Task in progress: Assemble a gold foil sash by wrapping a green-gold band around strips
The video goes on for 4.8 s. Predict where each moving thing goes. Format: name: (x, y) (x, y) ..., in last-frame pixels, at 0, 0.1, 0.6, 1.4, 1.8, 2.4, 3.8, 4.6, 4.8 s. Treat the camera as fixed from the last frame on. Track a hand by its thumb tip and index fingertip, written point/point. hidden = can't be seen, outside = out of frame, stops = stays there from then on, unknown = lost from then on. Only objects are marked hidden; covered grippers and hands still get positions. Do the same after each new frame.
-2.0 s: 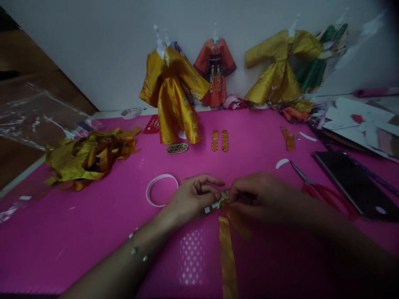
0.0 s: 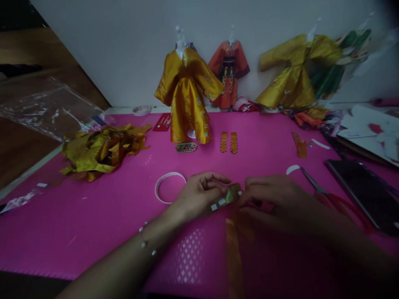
left hand: (230, 191)/(230, 184) (229, 194)/(230, 184) (232, 201)/(235, 186) (231, 200)/(236, 186) (232, 202)/(237, 187) (232, 202)/(237, 188) (232, 203)/(234, 188) (231, 197)/(230, 183) (235, 198)/(232, 184)
right hand: (241, 208)/(237, 210) (240, 205)/(239, 207) (243, 201)/(243, 207) (242, 200)/(243, 206) (241, 201)/(243, 205) (241, 201)/(244, 206) (240, 201)/(242, 204) (238, 185)/(231, 173) (240, 185)/(233, 175)

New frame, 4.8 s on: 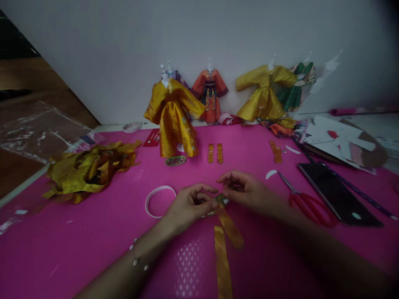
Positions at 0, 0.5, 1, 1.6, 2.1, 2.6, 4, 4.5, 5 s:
green-gold band with white tape squares: (218, 202) (219, 198) (221, 197) (221, 187) (219, 188) (224, 186) (220, 187) (220, 185) (209, 185)
short gold foil strip: (229, 226) (229, 223) (230, 219) (233, 205) (230, 196) (228, 191) (238, 205) (234, 202) (221, 200)
left hand: (220, 205)/(218, 193) (218, 204)/(215, 209) (218, 204)/(215, 210) (206, 193)/(208, 183) (204, 190)/(208, 184) (206, 193)/(211, 190) (214, 198)/(216, 190) (217, 200)/(209, 205) (214, 192)/(210, 197)
right hand: (224, 193)/(218, 185) (221, 192)/(215, 183) (223, 193)/(219, 183) (233, 178)/(228, 172) (232, 197)/(228, 202) (229, 223)/(232, 228) (229, 177)/(228, 176) (226, 171)/(222, 165) (223, 176)/(224, 193)

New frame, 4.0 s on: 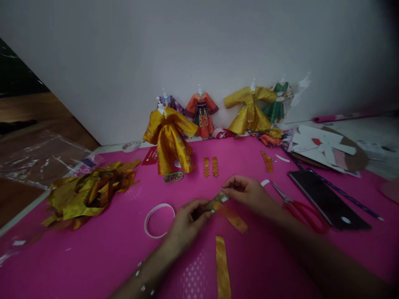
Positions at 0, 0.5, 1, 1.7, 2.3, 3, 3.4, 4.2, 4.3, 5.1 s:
green-gold band with white tape squares: (216, 202) (216, 200) (206, 201) (215, 200) (214, 202) (213, 206) stops
short gold foil strip: (234, 218) (230, 216) (218, 214) (219, 202) (218, 203) (218, 204) (219, 205) stops
left hand: (211, 213)/(213, 205) (214, 215)/(207, 221) (210, 207)/(207, 213) (214, 216)/(211, 218) (215, 217)/(210, 220) (217, 220)/(211, 223) (217, 220)/(212, 224) (217, 223)/(213, 225) (217, 223)/(213, 226) (218, 225)/(216, 228)
right hand: (224, 191)/(223, 190) (220, 186)/(217, 180) (218, 191)/(220, 207) (212, 211)/(213, 213) (212, 216)/(213, 214) (214, 219)/(216, 218) (215, 219)/(216, 219) (214, 221)/(215, 221) (214, 222)/(214, 221) (217, 222)/(216, 221)

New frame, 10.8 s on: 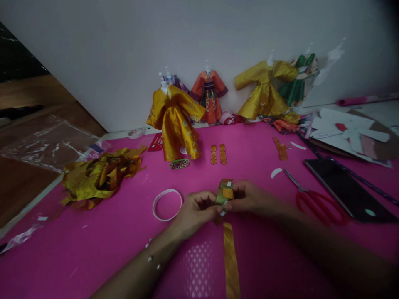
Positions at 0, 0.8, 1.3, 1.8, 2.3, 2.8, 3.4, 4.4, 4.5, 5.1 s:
green-gold band with white tape squares: (223, 195) (223, 194) (223, 195) (223, 194) (224, 192) (227, 187) (223, 191) (223, 193) stops
short gold foil strip: (228, 194) (228, 194) (228, 194) (228, 194) (228, 194) (224, 195) (222, 199) stops
left hand: (228, 210)/(220, 211) (228, 209)/(221, 210) (228, 210)/(221, 211) (228, 210)/(220, 211) (223, 207)/(218, 207) (223, 205)/(218, 204) (217, 201)/(216, 203) (224, 201)/(216, 205) stops
right hand: (223, 208)/(223, 208) (223, 207)/(223, 208) (224, 210)/(222, 208) (223, 211)/(222, 209) (223, 194)/(226, 200) (222, 195)/(221, 196) (218, 201)/(220, 201) (217, 203)/(217, 202) stops

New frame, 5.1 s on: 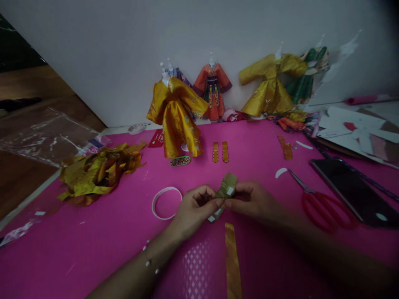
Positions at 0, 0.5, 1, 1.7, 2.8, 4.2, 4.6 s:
short gold foil strip: (223, 201) (223, 202) (223, 202) (225, 197) (231, 190) stops
left hand: (226, 200)/(215, 204) (224, 200)/(215, 204) (224, 200)/(214, 204) (225, 200)/(219, 204) (226, 205)/(222, 208) (228, 210)/(222, 212) (227, 210)/(220, 212)
right hand: (220, 205)/(218, 204) (220, 205)/(220, 206) (221, 206)/(221, 204) (223, 196)/(224, 201) (223, 202)/(225, 202) (224, 208)/(224, 208) (224, 210)/(222, 208)

